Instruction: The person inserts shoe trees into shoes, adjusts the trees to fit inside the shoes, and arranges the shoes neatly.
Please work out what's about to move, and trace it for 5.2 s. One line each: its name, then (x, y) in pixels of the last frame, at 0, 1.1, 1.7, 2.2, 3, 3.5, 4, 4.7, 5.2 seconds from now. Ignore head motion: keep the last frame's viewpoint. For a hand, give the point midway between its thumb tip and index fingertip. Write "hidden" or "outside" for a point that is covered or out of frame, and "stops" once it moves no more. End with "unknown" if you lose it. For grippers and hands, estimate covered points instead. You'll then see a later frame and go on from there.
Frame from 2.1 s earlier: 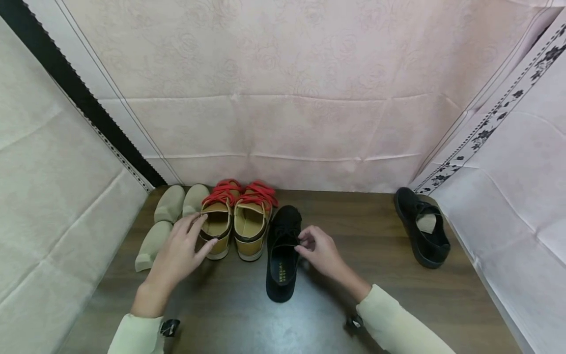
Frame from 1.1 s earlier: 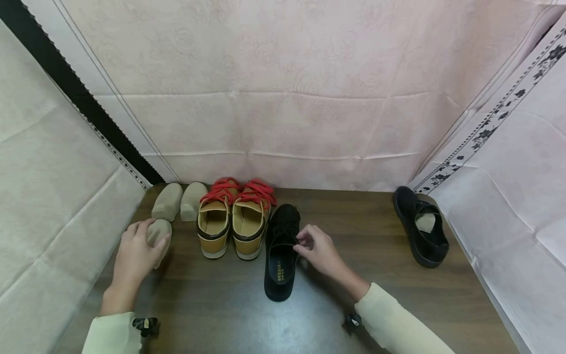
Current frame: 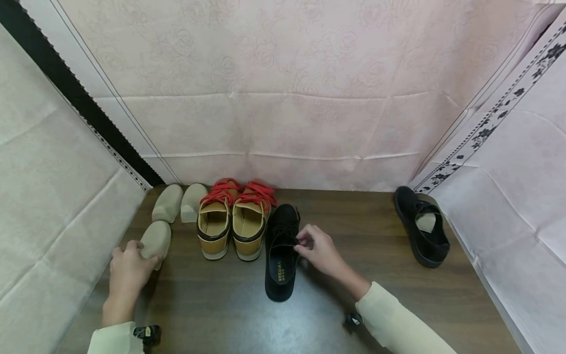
beige shoe tree: (154, 244) (152, 237) (156, 223) (165, 216) (190, 211) (211, 216) (228, 224) (245, 238) (255, 253)
left hand: (148, 251) (142, 246) (144, 233) (152, 225) (173, 219) (193, 219) (209, 225) (228, 236) (242, 248)

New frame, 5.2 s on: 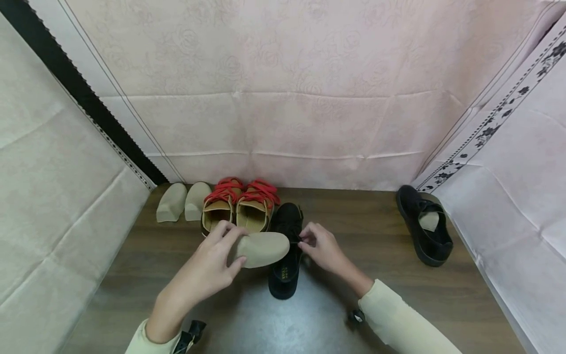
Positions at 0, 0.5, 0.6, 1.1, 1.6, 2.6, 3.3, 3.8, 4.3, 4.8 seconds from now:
beige shoe tree: (260, 250) (270, 258) (270, 258) (277, 261) (282, 260) (294, 256) stops
black lace-up shoe: (289, 250) (286, 239) (286, 239) (286, 241) (286, 240) (289, 239) (289, 236) (290, 235) (293, 243) (293, 243)
left hand: (246, 245) (257, 253) (258, 254) (268, 256) (276, 255) (294, 255) (294, 252) stops

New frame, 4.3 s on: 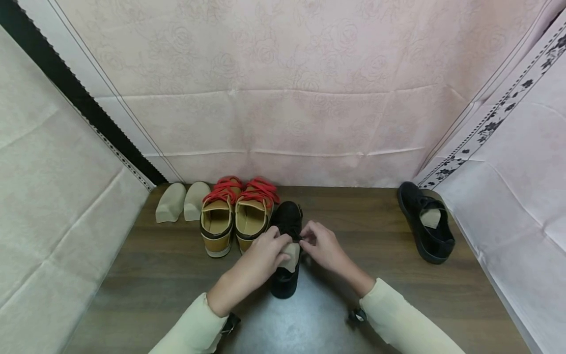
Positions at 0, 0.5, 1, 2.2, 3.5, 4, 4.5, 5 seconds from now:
black lace-up shoe: (293, 243) (293, 242) (293, 241) (288, 245) (286, 254) stops
left hand: (291, 250) (290, 250) (290, 249) (288, 243) (288, 239) (287, 238) (287, 238) (287, 232)
right hand: (299, 240) (298, 240) (299, 240) (298, 240) (298, 241) (297, 241) (297, 243) (292, 267)

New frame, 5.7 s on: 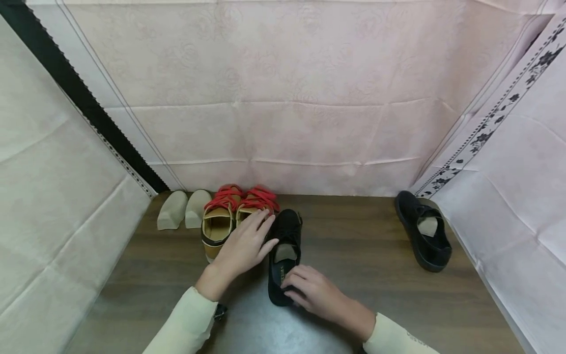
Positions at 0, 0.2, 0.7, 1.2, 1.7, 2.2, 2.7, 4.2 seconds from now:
beige shoe tree: (286, 253) (286, 253) (286, 253) (292, 253) (307, 253) (322, 253) (334, 251) (371, 236)
black lace-up shoe: (285, 257) (285, 257) (285, 256) (291, 257) (305, 257) (321, 256) (332, 254) (367, 240)
right hand: (281, 292) (281, 292) (283, 291) (294, 290) (313, 290) (329, 290) (340, 288) (381, 267)

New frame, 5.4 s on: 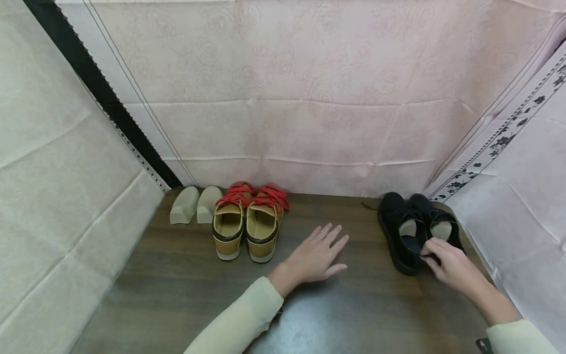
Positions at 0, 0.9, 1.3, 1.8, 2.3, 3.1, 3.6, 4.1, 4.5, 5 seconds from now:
left hand: (345, 251) (347, 251) (340, 246) (322, 239) (300, 235) (274, 240) (266, 243) (260, 245) (261, 243) (265, 244)
right hand: (420, 255) (429, 257) (421, 253) (401, 249) (382, 243) (355, 239) (344, 237) (332, 238) (318, 240) (306, 243)

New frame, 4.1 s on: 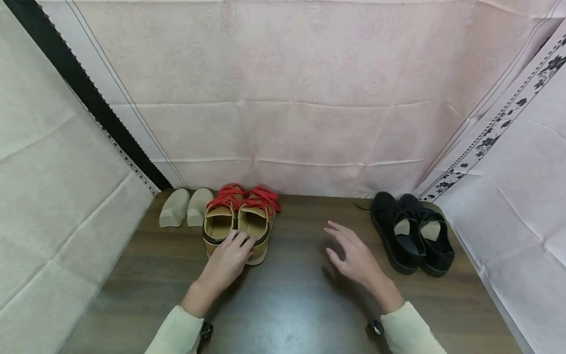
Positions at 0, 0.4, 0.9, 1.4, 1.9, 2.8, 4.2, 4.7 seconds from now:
tan shoe with red laces: (256, 225) (256, 226) (257, 226) (261, 227) (270, 230) (291, 235) (317, 249) (318, 250)
left hand: (252, 247) (252, 245) (256, 246) (260, 247) (266, 250) (290, 256) (325, 277) (323, 277)
right hand: (323, 239) (310, 241) (297, 244) (296, 245) (305, 246) (325, 249) (328, 244) (329, 244)

